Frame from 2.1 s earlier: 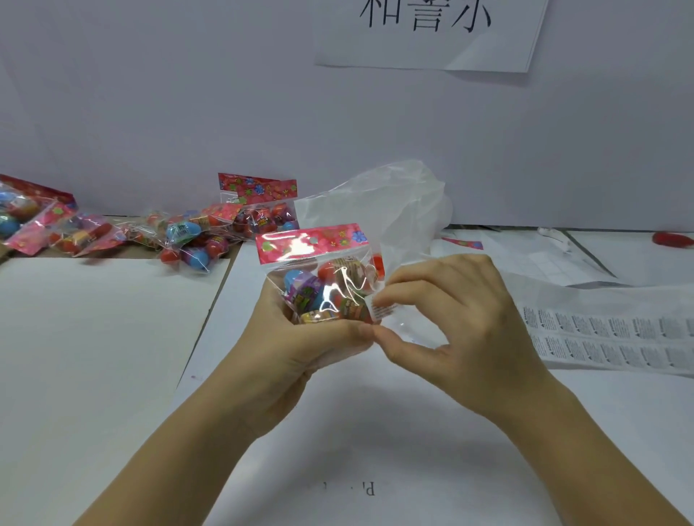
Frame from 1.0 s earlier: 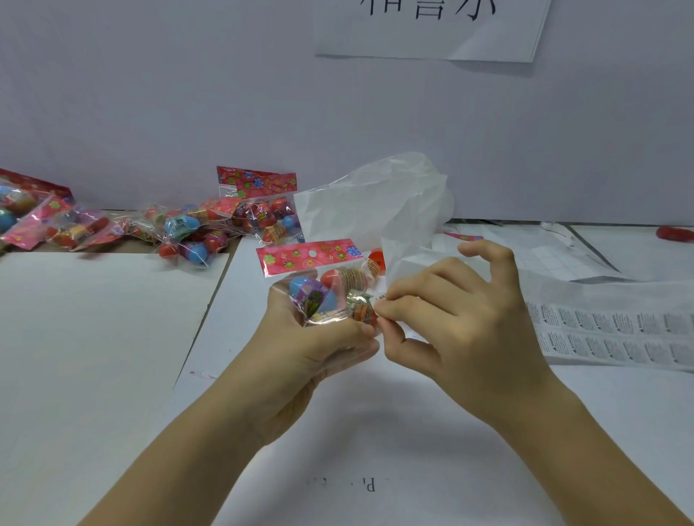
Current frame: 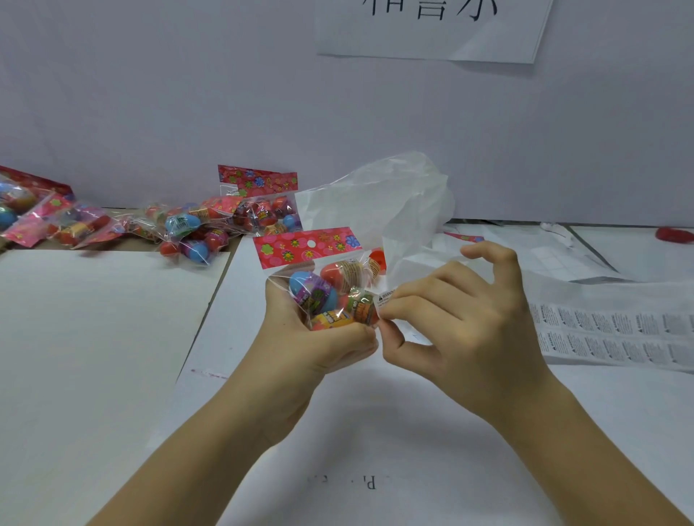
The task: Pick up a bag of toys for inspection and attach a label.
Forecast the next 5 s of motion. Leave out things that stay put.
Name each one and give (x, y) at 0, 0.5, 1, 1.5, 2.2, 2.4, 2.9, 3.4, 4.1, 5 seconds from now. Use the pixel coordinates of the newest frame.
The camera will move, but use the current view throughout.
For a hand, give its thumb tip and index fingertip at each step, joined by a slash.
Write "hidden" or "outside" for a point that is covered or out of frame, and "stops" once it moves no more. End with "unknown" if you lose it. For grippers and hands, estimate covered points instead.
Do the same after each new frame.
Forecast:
left hand: (375, 342)/(337, 269) (381, 352)/(336, 265) (383, 351)/(335, 264) (373, 340)/(334, 268) (376, 338)/(322, 260) (377, 339)/(322, 258) (378, 341)/(325, 261) (377, 341)/(326, 261) (384, 341)/(327, 261) (376, 338)/(336, 260)
right hand: (388, 296)/(393, 302) (396, 294)/(403, 309) (399, 295)/(403, 305) (378, 306)/(381, 294) (383, 293)/(388, 298) (386, 291)/(388, 298) (392, 289)/(393, 297) (394, 286)/(396, 296) (405, 277)/(406, 290) (413, 276)/(414, 290)

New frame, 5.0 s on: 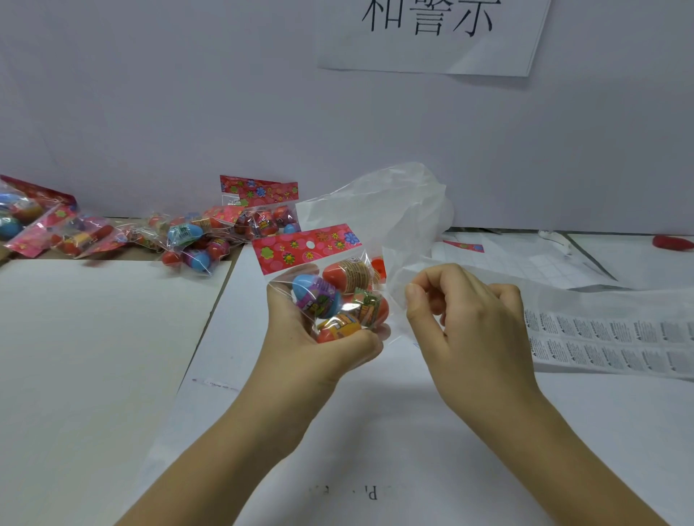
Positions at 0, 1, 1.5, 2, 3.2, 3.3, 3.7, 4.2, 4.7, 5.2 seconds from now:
left hand: (377, 347)/(337, 270) (393, 350)/(336, 263) (380, 346)/(337, 267) (385, 345)/(335, 267) (381, 345)/(339, 269) (380, 345)/(338, 267) (383, 346)/(339, 268) (384, 347)/(340, 269) (384, 347)/(340, 269) (383, 353)/(342, 274)
right hand: (413, 286)/(414, 299) (416, 275)/(420, 296) (419, 277)/(421, 294) (421, 275)/(423, 294) (427, 274)/(427, 291) (427, 274)/(427, 291) (429, 270)/(429, 289) (431, 271)/(431, 286) (433, 270)/(434, 285) (437, 268)/(435, 284)

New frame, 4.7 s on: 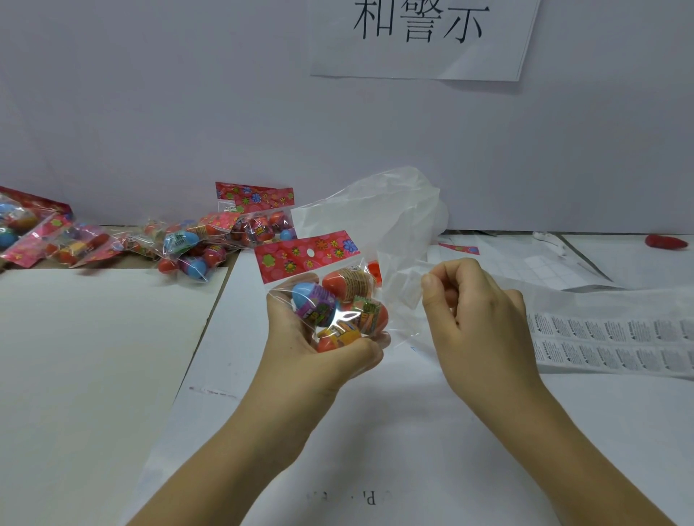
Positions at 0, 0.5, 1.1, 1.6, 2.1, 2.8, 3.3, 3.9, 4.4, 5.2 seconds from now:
clear bag of toy eggs with red header: (324, 292) (324, 293) (307, 293) (298, 290) (289, 279) (317, 275) (331, 277) (358, 258) (323, 268) (311, 265)
small white warning label: hidden hidden (397, 292) (348, 332) (350, 330) (451, 225) (437, 237) (468, 232) (441, 228) (377, 297)
left hand: (380, 351)/(335, 274) (379, 357)/(337, 279) (369, 353)/(316, 276) (360, 340)/(308, 281) (361, 327)/(294, 264) (384, 354)/(325, 260) (392, 370)/(339, 266) (398, 321)/(390, 293) (354, 292)/(374, 282) (373, 321)/(359, 275)
right hand: (427, 273)/(428, 289) (430, 272)/(430, 288) (412, 282)/(413, 298) (341, 338)/(345, 328) (347, 327)/(348, 318) (411, 287)/(449, 219) (382, 304)/(421, 233) (406, 289)/(461, 224) (394, 297)/(438, 220) (390, 299)/(375, 307)

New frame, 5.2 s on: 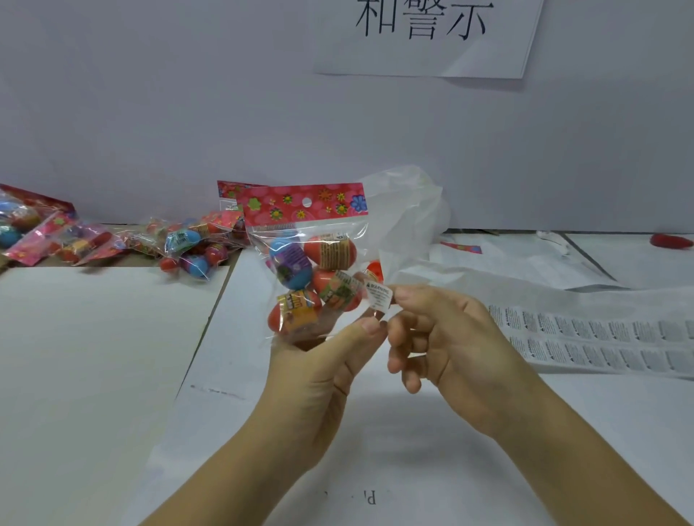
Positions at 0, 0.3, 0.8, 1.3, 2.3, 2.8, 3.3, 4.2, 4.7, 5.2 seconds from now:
clear bag of toy eggs with red header: (312, 264) (320, 266) (326, 265) (328, 263) (323, 261) (301, 276) (325, 260) stops
small white warning label: (378, 296) (401, 297) (387, 304) (385, 306) (370, 315) (362, 322) (375, 315) (369, 312) stops
left hand: (375, 321)/(360, 274) (381, 326)/(365, 278) (386, 323)/(381, 285) (376, 323)/(378, 290) (350, 306)/(350, 275) (329, 296)/(330, 273) (363, 300)/(359, 283) (367, 322)/(369, 293) (358, 319)/(363, 290) (360, 319)/(365, 289)
right hand: (392, 298)/(377, 307) (386, 309)/(382, 311) (382, 317)/(376, 320) (381, 315)/(379, 311) (367, 318)/(372, 316) (360, 328)/(372, 323) (380, 313)/(371, 321) (375, 310)/(372, 316) stops

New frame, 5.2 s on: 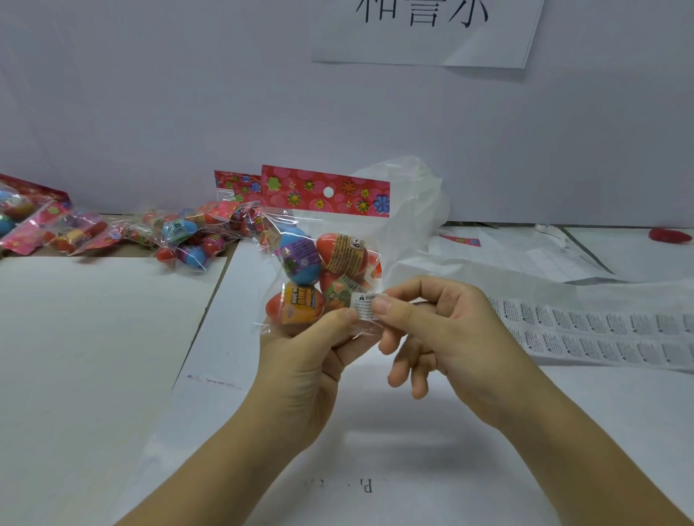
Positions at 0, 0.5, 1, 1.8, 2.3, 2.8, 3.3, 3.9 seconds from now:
clear bag of toy eggs with red header: (322, 253) (324, 259) (350, 242) (343, 287) (321, 276) (333, 284) (329, 272) (334, 274)
small white warning label: (364, 305) (361, 301) (374, 311) (395, 327) (367, 311) (385, 317) (374, 314) (380, 311)
left hand: (358, 308)/(364, 279) (351, 311)/(365, 280) (345, 317)/(362, 274) (334, 265)/(350, 270) (299, 249)/(324, 259) (318, 261)/(340, 269) (311, 259)/(338, 258) (309, 262)/(316, 247)
right hand: (373, 302)/(371, 305) (378, 297)/(397, 289) (375, 303)/(371, 283) (397, 277)/(397, 294) (429, 249)/(423, 273) (389, 287)/(390, 302) (372, 305)/(379, 324) (389, 295)/(384, 325)

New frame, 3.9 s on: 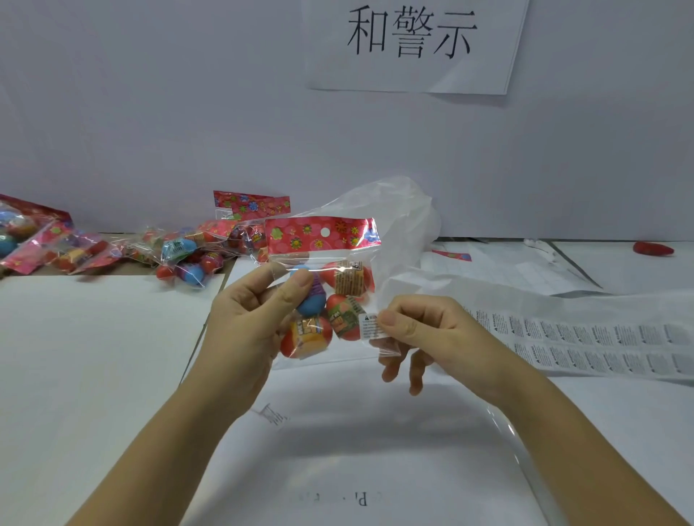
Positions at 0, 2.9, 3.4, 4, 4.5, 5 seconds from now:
long white backing strip of labels: (570, 337) (570, 337) (508, 275) (514, 271) (527, 280) (509, 352)
clear bag of red and blue toy eggs with red header: (186, 261) (186, 261) (186, 261) (188, 265) (128, 201) (350, 255)

